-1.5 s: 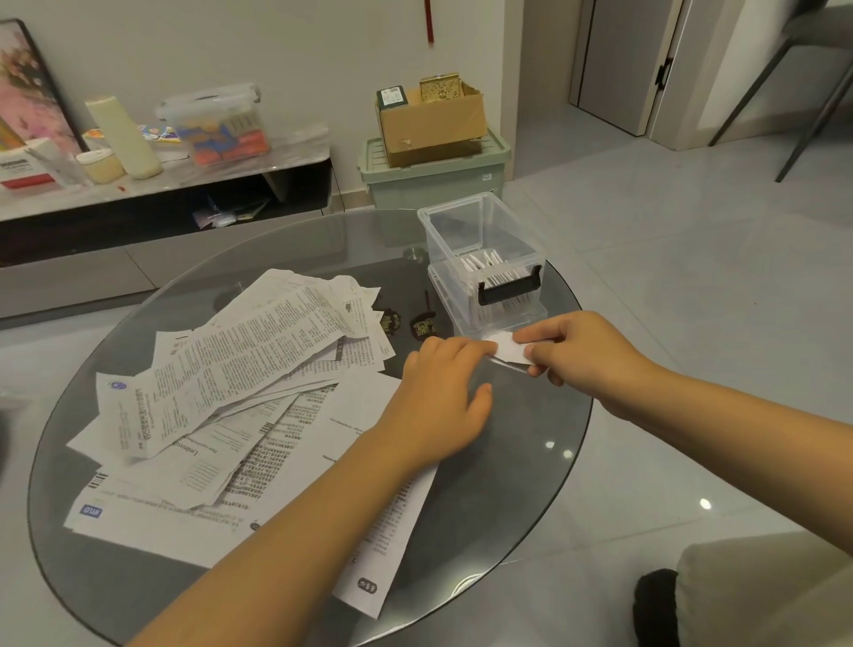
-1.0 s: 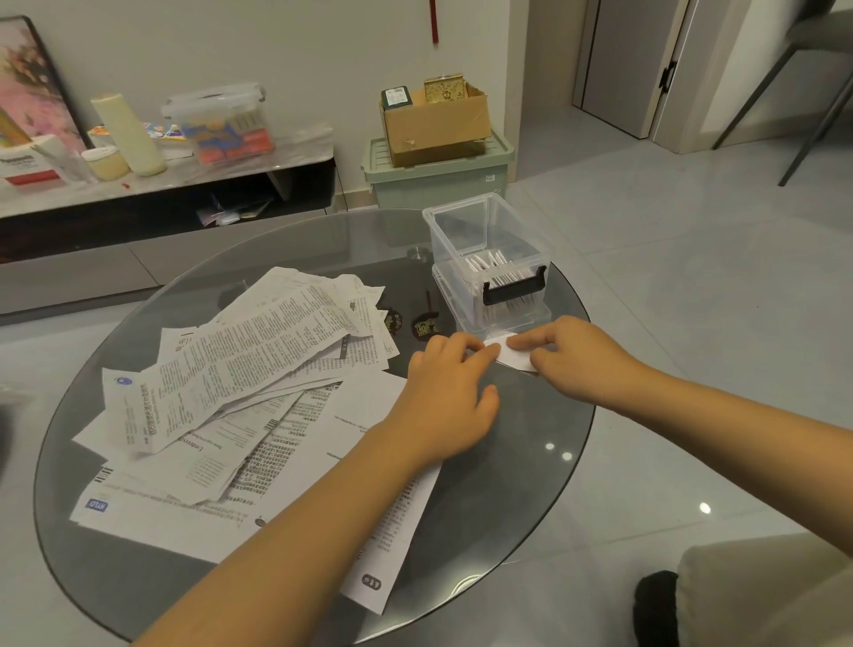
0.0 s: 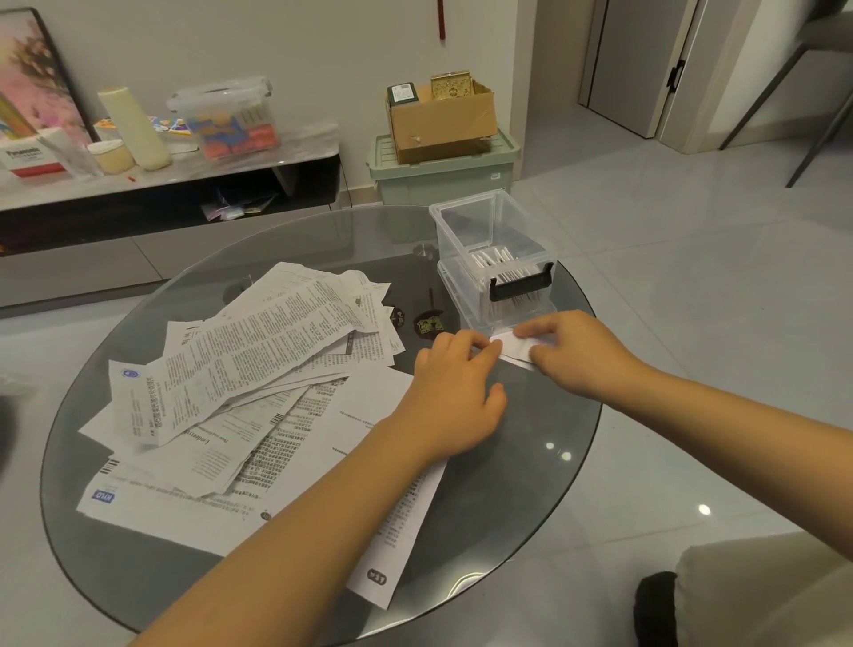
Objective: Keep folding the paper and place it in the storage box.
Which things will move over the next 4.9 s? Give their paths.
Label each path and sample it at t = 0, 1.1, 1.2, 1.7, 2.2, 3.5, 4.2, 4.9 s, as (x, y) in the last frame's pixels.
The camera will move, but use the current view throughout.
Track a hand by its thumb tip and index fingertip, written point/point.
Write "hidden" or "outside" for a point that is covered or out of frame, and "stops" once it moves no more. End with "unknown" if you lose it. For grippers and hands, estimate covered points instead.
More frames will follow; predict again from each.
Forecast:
white leaflet with black logo and blank back: (357, 430) (393, 460) (391, 462) (376, 476) (379, 477) (373, 441) (395, 461) (412, 453)
left hand: (505, 374)/(503, 332) (383, 441)/(399, 432) (368, 470)/(390, 455) (358, 599)/(384, 477) (360, 621)/(393, 496) (339, 454)/(308, 403) (376, 547)/(385, 467) (368, 467)/(381, 456)
right hand: (534, 342)/(513, 323) (438, 422)/(418, 404) (420, 445)/(399, 429) (400, 600)/(363, 504) (389, 582)/(378, 546) (409, 464)/(413, 378) (440, 461)/(413, 450) (429, 455)/(439, 451)

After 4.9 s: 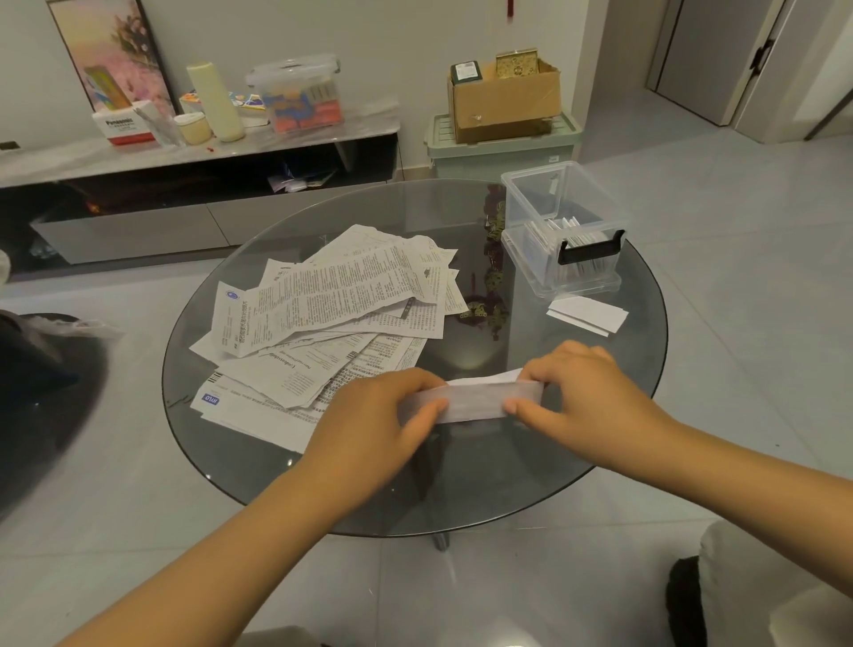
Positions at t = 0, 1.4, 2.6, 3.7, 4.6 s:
white leaflet with black logo and blank back: (475, 398) (490, 438) (466, 406) (566, 333) (582, 334)
left hand: (443, 397)/(454, 389) (480, 455)/(499, 434) (470, 416)/(469, 361) (541, 324)/(549, 293) (577, 335)/(574, 321)
right hand: (498, 393)/(505, 392) (522, 488)/(518, 497) (470, 415)/(471, 360) (577, 315)/(575, 306) (577, 326)/(576, 295)

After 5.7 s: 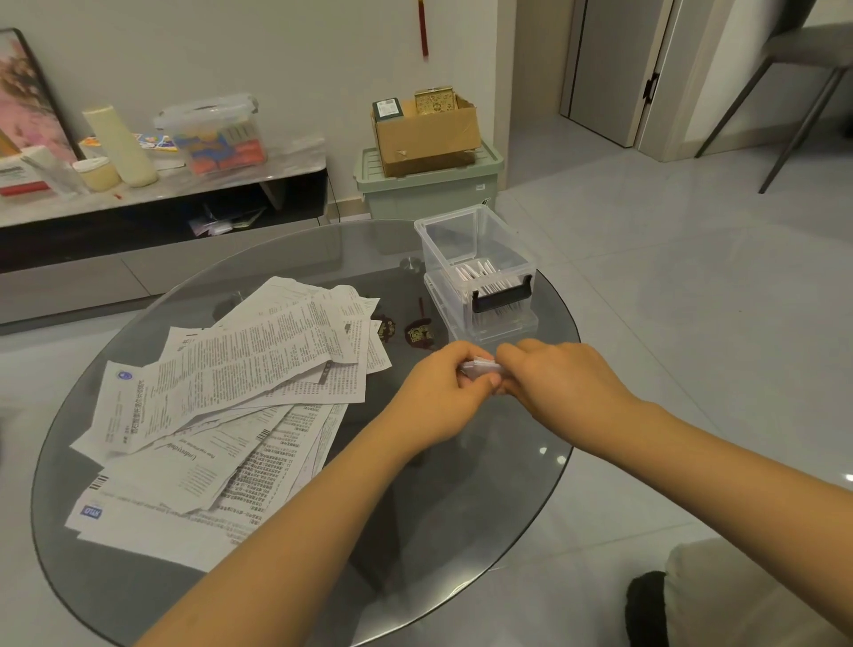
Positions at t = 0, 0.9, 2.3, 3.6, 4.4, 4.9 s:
small stack of folded white leaflets: (482, 370) (490, 355) (503, 233) (530, 255) hidden hidden
white leaflet with black logo and blank back: (482, 367) (490, 354) (505, 238) (530, 262) hidden hidden
left hand: (494, 372)/(499, 364) (466, 343)/(480, 340) (512, 269)/(500, 292) (506, 260)/(535, 263) (511, 255)/(517, 280) (496, 238)/(510, 246)
right hand: (488, 374)/(501, 356) (503, 341)/(498, 337) (524, 231)/(507, 213) (529, 248)/(528, 242) (535, 245)/(528, 241) (528, 241)/(517, 229)

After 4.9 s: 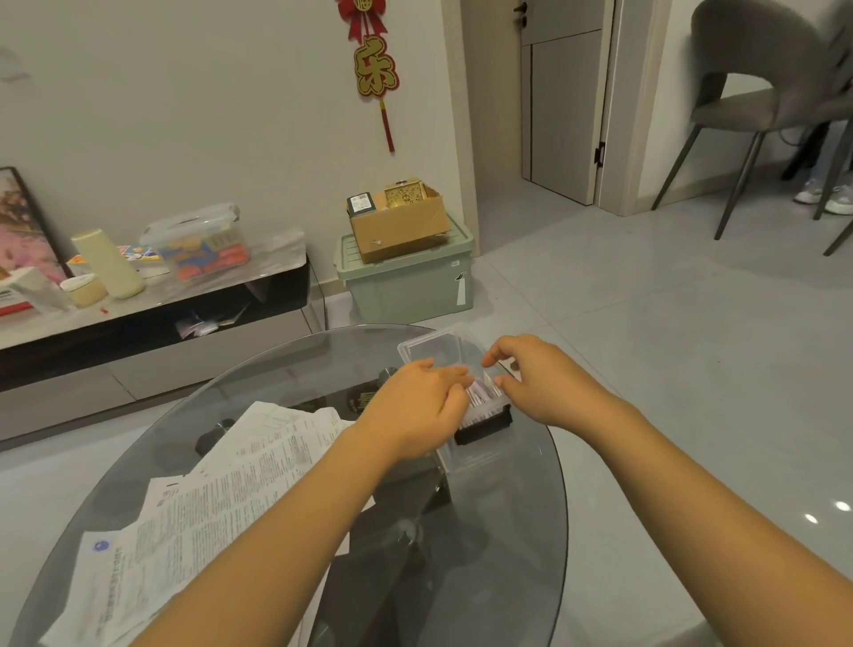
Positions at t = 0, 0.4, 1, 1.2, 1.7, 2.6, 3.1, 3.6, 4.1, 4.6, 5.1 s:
long printed leaflet with blue round logo: (207, 520) (207, 520) (207, 520) (212, 521) (200, 555) (269, 593) (285, 574) (293, 589) (289, 582) (328, 585) (340, 579)
left hand: (459, 384)/(477, 374) (378, 459)/(399, 425) (286, 562)/(264, 502) (284, 558)/(263, 496) (286, 524)/(279, 506) (288, 643)/outside (217, 622)/(229, 602) outside/(303, 606) outside (299, 628)/(259, 573) (301, 619)/(278, 558)
right hand: (492, 372)/(480, 358) (430, 427)/(410, 417) (336, 545)/(315, 520) (324, 542)/(303, 515) (326, 538)/(310, 507) (257, 646)/(284, 622) (305, 596)/(316, 495) (304, 603)/(293, 539) outside/(312, 627) (337, 584)/(348, 572) (352, 592)/(337, 521)

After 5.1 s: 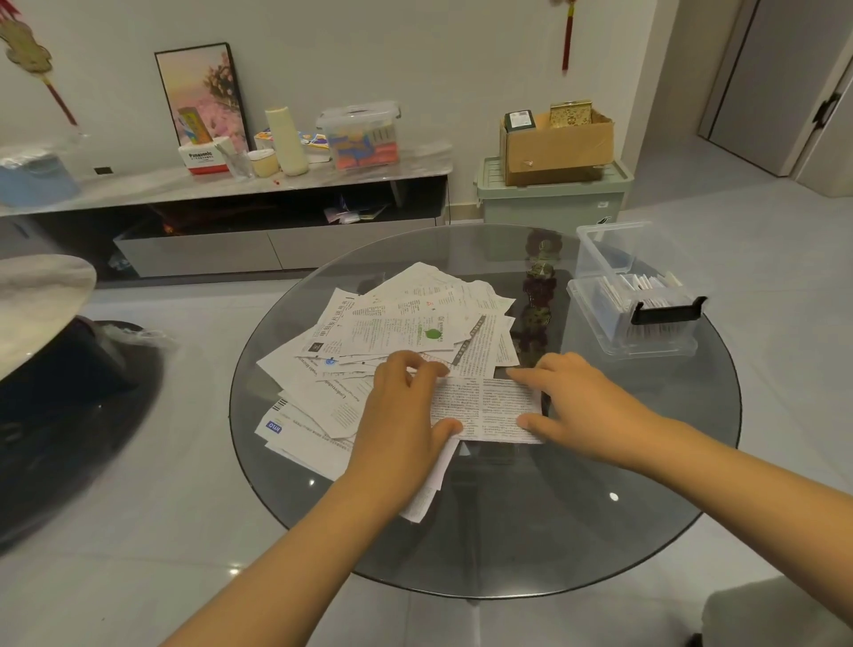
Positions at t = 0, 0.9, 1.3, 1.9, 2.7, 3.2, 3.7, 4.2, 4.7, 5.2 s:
long printed leaflet with blue round logo: (482, 408) (515, 426) (505, 424) (521, 431) (528, 424) (530, 431) (533, 424) (561, 375) (645, 275) (690, 247)
left hand: (460, 414)/(448, 363) (544, 470)/(529, 445) (503, 430)/(505, 386) (526, 463)/(519, 424) (520, 421)/(519, 409) (517, 432)/(532, 429) (519, 430)/(500, 450) (542, 350)/(557, 360) (622, 261)/(626, 239) (685, 280)/(691, 290)
right hand: (507, 410)/(498, 356) (544, 427)/(536, 430) (522, 425)/(520, 376) (517, 467)/(510, 419) (530, 423)/(517, 395) (539, 437)/(529, 422) (547, 447)/(530, 419) (579, 359)/(558, 355) (670, 268)/(653, 266) (714, 246)/(704, 228)

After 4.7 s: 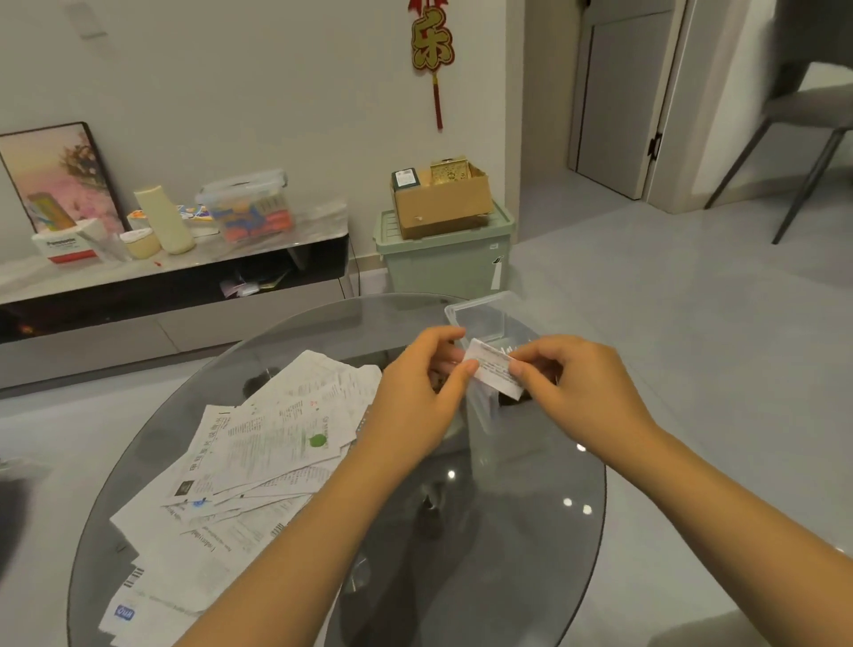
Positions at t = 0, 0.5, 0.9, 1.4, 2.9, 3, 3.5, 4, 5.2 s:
long printed leaflet with blue round logo: (494, 368) (538, 323) (541, 331) (529, 349) hidden hidden hidden hidden hidden
white leaflet with green dot: (269, 451) (269, 451) (269, 451) (269, 451) (269, 451) (269, 451) (273, 446) (328, 466) (366, 560)
left hand: (471, 359)/(472, 335) (533, 362)/(548, 361) (540, 366)/(535, 369) (531, 364)/(530, 377) (451, 416)/(470, 373) (415, 435)/(429, 394) (346, 481)/(306, 427) (343, 498)/(355, 486) (360, 585)/(354, 500)
right hand: (514, 358)/(502, 356) (556, 322)/(546, 305) (552, 329)/(544, 318) (545, 339)/(537, 338) (482, 376)/(465, 369) (451, 405)/(436, 399) (371, 456)/(359, 446) (367, 511)/(352, 471) (383, 575)/(355, 522)

